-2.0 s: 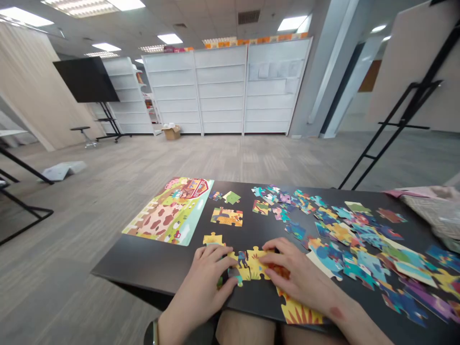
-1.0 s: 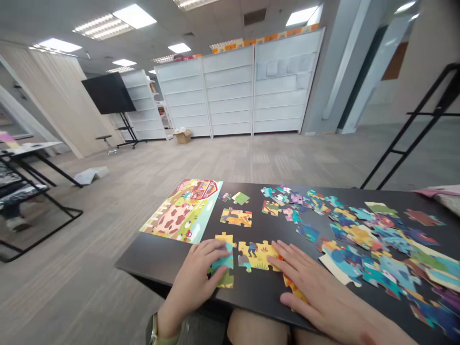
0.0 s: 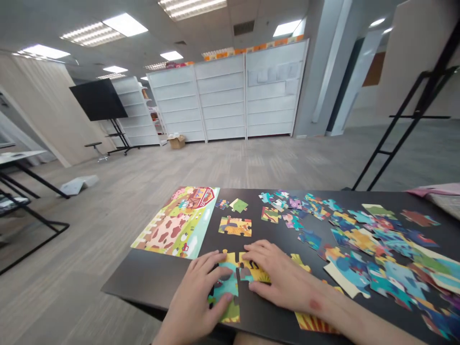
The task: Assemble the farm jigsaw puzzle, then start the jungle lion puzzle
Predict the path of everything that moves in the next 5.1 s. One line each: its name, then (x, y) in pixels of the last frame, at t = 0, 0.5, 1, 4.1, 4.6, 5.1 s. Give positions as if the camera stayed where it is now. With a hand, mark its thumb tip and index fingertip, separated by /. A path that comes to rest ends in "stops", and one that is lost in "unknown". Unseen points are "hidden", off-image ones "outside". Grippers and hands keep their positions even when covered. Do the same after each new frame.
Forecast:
yellow puzzle section with blue bird: (252, 269) (251, 268) (249, 270) (268, 260) stops
teal hippo puzzle section: (227, 285) (230, 285) (229, 286) (234, 268) stops
crocodile corner puzzle piece: hidden hidden hidden outside outside (216, 342)
right hand: (256, 288)/(242, 262) (255, 284)/(240, 274) (261, 289)/(239, 276) outside unknown

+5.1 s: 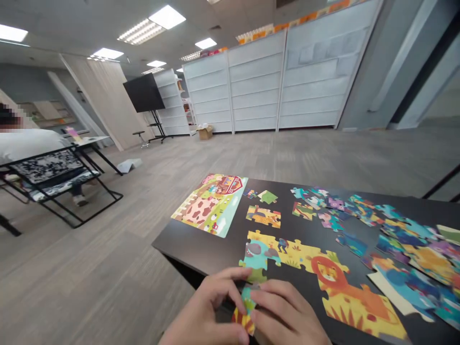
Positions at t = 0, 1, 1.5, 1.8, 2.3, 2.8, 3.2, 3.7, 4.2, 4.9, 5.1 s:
crocodile corner puzzle piece: (246, 309) (233, 280) (237, 272) (238, 268) (241, 267) (241, 264) (241, 262) (241, 263) stops
orange animal puzzle section: (264, 217) (264, 217) (264, 217) (264, 217) (264, 217) (264, 217) (264, 217) (264, 217) (267, 218) (260, 224) (261, 226)
left hand: outside/(243, 318) (233, 292)/(240, 261) (239, 278)/(250, 267) (237, 276)/(245, 266) (235, 279)/(247, 277) (236, 272)/(245, 276) (235, 271)/(244, 273) (237, 276)/(244, 278) (251, 222)/(261, 208) (245, 226)/(254, 219) (249, 227)/(253, 225)
right hand: (254, 314)/(247, 308) (254, 308)/(258, 300) (246, 301)/(260, 293) (248, 289)/(257, 288) (259, 302)/(256, 296) (261, 301)/(256, 296) (264, 302)/(258, 300) (259, 303)/(258, 303) (285, 226)/(273, 215) (277, 226)/(269, 226) (271, 231)/(270, 229)

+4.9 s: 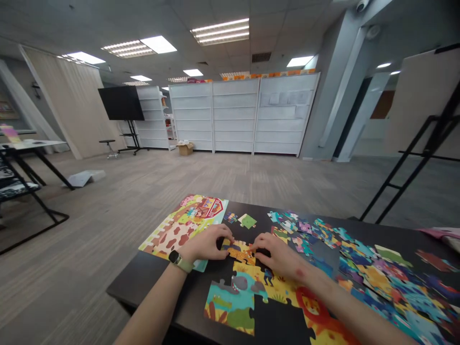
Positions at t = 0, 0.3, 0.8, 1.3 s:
left hand: (226, 255)/(235, 246) (230, 255)/(234, 253) (231, 257)/(238, 255) (225, 254)/(235, 257)
right hand: (257, 253)/(250, 254) (251, 259)/(250, 257) (248, 260)/(244, 255) (250, 260)/(243, 261)

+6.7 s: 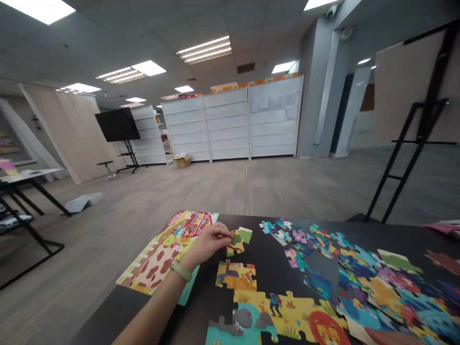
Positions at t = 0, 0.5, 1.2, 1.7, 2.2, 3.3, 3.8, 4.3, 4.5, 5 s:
cream-backed puzzle piece: hidden (363, 337) (363, 337) (363, 337) (359, 326) (282, 268) (323, 241) hidden hidden hidden
left hand: (237, 241)/(238, 242) (245, 244)/(250, 232) (254, 251)/(253, 240) (250, 251)/(248, 242) (251, 254)/(250, 241) (237, 280)/(245, 240) (242, 243)/(248, 243) (243, 245)/(247, 244) (246, 262)/(249, 247) (218, 221)/(220, 216)

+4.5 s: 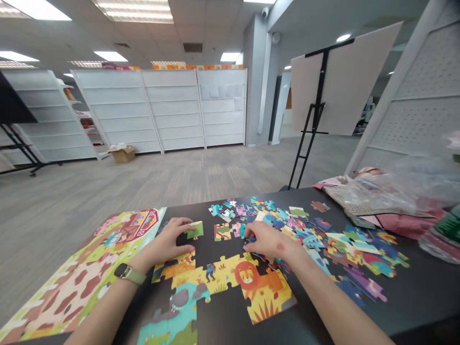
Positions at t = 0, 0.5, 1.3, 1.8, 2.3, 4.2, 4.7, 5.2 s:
left hand: (194, 246)/(197, 231) (162, 213)/(165, 208) (173, 235)/(174, 226) (180, 230)/(179, 225) (181, 231)/(182, 227) unknown
right hand: (248, 248)/(246, 240) (250, 251)/(244, 242) (251, 246)/(243, 240) (264, 233)/(258, 223) (344, 241)/(334, 241) (374, 258)/(354, 223) (372, 261)/(353, 238) unknown

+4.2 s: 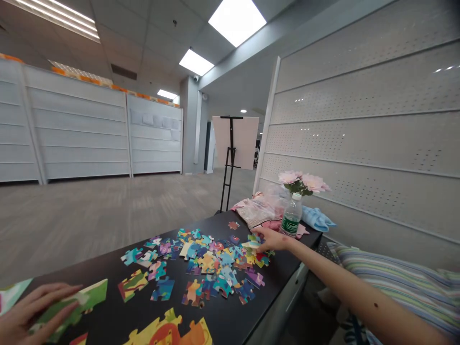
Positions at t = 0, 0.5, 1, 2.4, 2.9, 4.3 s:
cream, green and blue puzzle piece: hidden (250, 245) hidden (71, 315) (74, 319) (78, 317)
blue and green puzzle piece: hidden hidden hidden (148, 277) (152, 276) (128, 291)
right hand: (260, 254)/(251, 231) (258, 257)/(250, 243) unknown

